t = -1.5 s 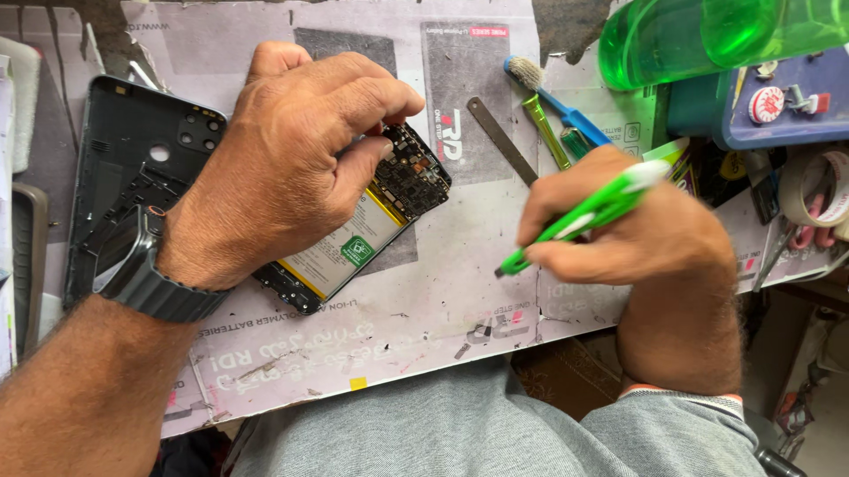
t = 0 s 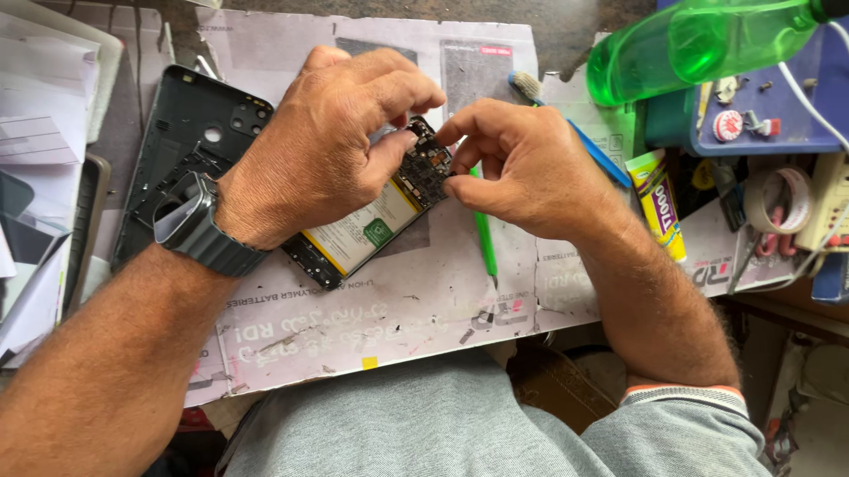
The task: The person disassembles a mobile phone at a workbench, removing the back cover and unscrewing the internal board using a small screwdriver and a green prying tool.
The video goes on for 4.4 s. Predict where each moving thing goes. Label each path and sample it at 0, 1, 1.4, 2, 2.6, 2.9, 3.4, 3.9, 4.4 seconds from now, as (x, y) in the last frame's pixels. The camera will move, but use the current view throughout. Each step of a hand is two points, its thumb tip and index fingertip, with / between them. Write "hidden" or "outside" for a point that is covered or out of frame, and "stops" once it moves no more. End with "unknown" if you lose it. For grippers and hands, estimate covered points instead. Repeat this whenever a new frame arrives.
phone circuit board: (424, 163) (433, 159) (434, 160) (436, 146) (467, 116) (458, 128) (471, 140) (414, 92) (437, 121)
left hand: (407, 133)/(434, 106) (403, 140)/(429, 113) (402, 140)/(426, 118) (382, 118)/(415, 91) (456, 179)/(440, 84) (455, 188)/(450, 91) (448, 198)/(454, 85) (314, 66)/(444, 68) (353, 96)/(463, 103)
right hand: (454, 189)/(441, 144) (465, 182)/(454, 141) (465, 180)/(454, 141) (470, 171)/(463, 129) (500, 144)/(501, 98) (484, 153)/(482, 113) (555, 106)/(530, 80) (535, 117)/(517, 88) (518, 135)/(494, 111)

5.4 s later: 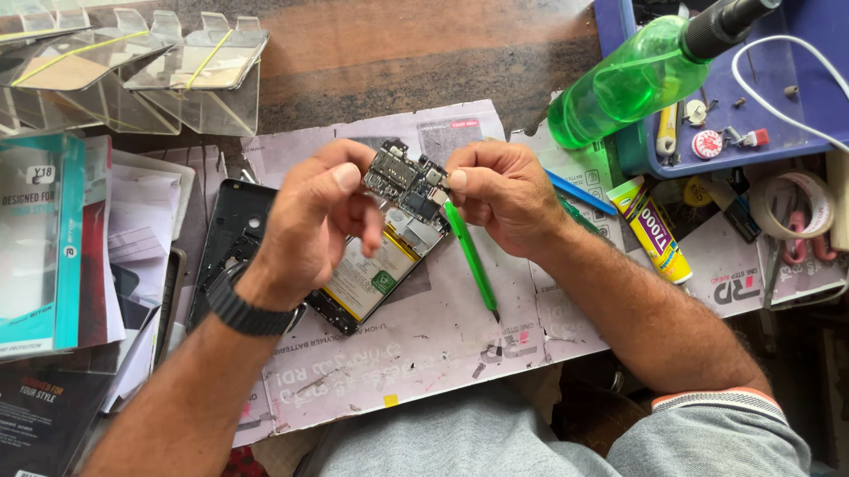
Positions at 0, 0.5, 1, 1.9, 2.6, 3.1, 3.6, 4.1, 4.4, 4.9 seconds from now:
phone circuit board: (407, 182) (414, 193) (415, 188) (412, 192) (411, 191) (416, 191) (417, 227) stops
left hand: (352, 175)/(384, 172) (376, 183)/(376, 183) (377, 185)/(379, 174) (375, 196)/(380, 180) (371, 190)/(376, 173) (378, 193)/(380, 173) (390, 201)/(404, 187) (407, 227)/(422, 181) (411, 229)/(425, 183) (412, 227)/(430, 195)
right hand: (458, 179)/(457, 188) (460, 190)/(456, 195) (456, 194)/(448, 192) (449, 201)/(435, 172) (457, 213)/(426, 164) (452, 216)/(430, 176) (444, 215)/(444, 205) (462, 201)/(456, 183) (461, 209)/(449, 180) (462, 201)/(447, 178)

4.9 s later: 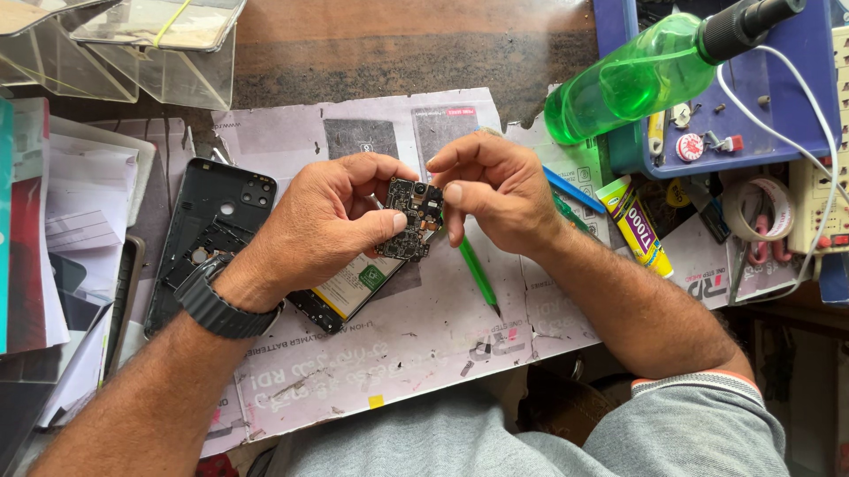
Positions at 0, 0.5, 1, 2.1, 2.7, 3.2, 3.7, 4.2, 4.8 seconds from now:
green utility knife: (471, 260) (471, 260) (471, 260) (471, 260) (478, 215) (494, 224) (476, 203) (457, 219) (444, 222)
phone circuit board: (410, 219) (408, 223) (408, 224) (407, 222) (376, 179) (383, 188) (377, 179) (372, 173) (373, 172)
small camera module: (419, 189) (416, 191) (414, 194) (410, 192) (367, 149) (377, 158) (368, 149) (361, 143) (362, 144)
left hand: (401, 221)/(420, 186) (401, 221)/(418, 187) (400, 224)/(416, 191) (400, 221)/(417, 195) (372, 180)/(375, 152) (377, 185)/(388, 158) (369, 172)/(380, 150) (362, 162)/(373, 146) (364, 162)/(373, 145)
right hand: (453, 193)/(437, 169) (450, 192)/(438, 176) (448, 194)/(437, 181) (440, 191)/(435, 173) (490, 236)/(462, 158) (469, 225)/(480, 208) (460, 223)/(461, 178) (443, 212)/(437, 191) (430, 215)/(425, 195)

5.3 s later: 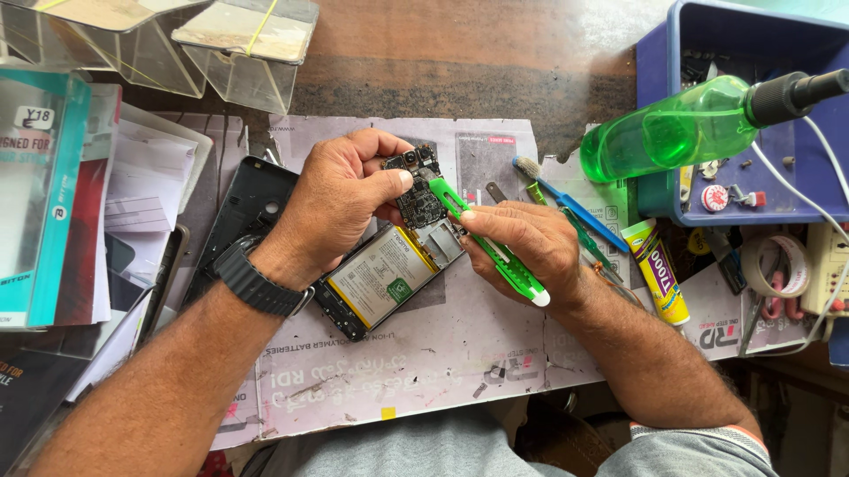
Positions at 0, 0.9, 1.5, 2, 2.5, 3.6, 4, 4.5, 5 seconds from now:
green utility knife: (487, 240) (486, 239) (487, 243) (487, 241) (488, 238) (528, 219) (485, 168) (464, 113) (459, 121)
phone circuit board: (417, 186) (417, 186) (417, 186) (417, 186) (416, 186) (420, 190) (419, 196) (417, 204) (419, 207)
small camera module: (410, 158) (410, 157) (411, 158) (412, 158) (409, 158) (410, 158) (412, 162) (413, 145) (402, 140)
left hand: (409, 175)/(419, 162) (408, 177)/(417, 162) (410, 176)/(420, 163) (410, 176)/(420, 163) (409, 176)/(419, 163) (411, 180)/(420, 164) (412, 184)/(423, 171) (410, 191)/(423, 179) (411, 199)/(423, 183)
right hand: (466, 234)/(469, 214) (465, 233)/(469, 214) (463, 233)/(469, 218) (463, 232)/(469, 216) (464, 231)/(471, 213) (494, 214)/(510, 197) (443, 191)/(453, 161) (421, 131)/(429, 115) (435, 145)/(437, 121)

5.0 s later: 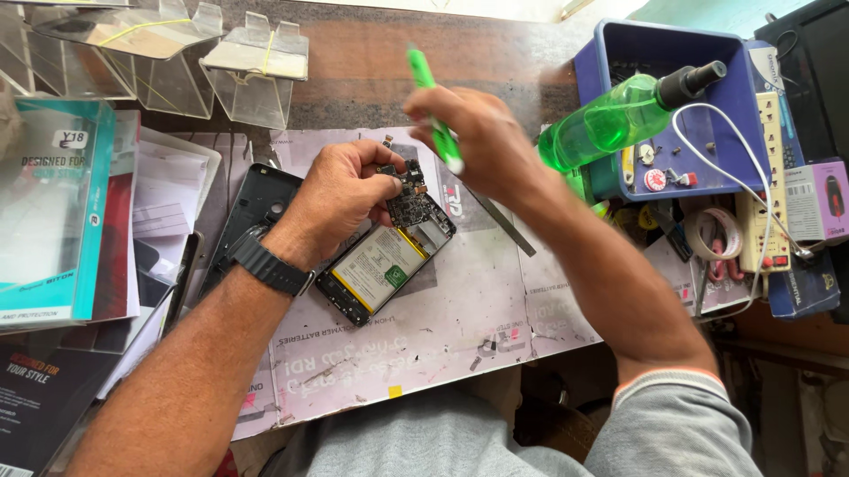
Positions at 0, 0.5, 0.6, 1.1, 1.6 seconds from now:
green utility knife: (435, 113) (474, 227) stops
blue toothbrush: (542, 181) (542, 181) (542, 181) (535, 177) (523, 184)
right hand: (416, 135)/(416, 114) (488, 252)/(467, 238) (493, 255)/(467, 242) (536, 171)/(535, 171) (514, 190)/(529, 187)

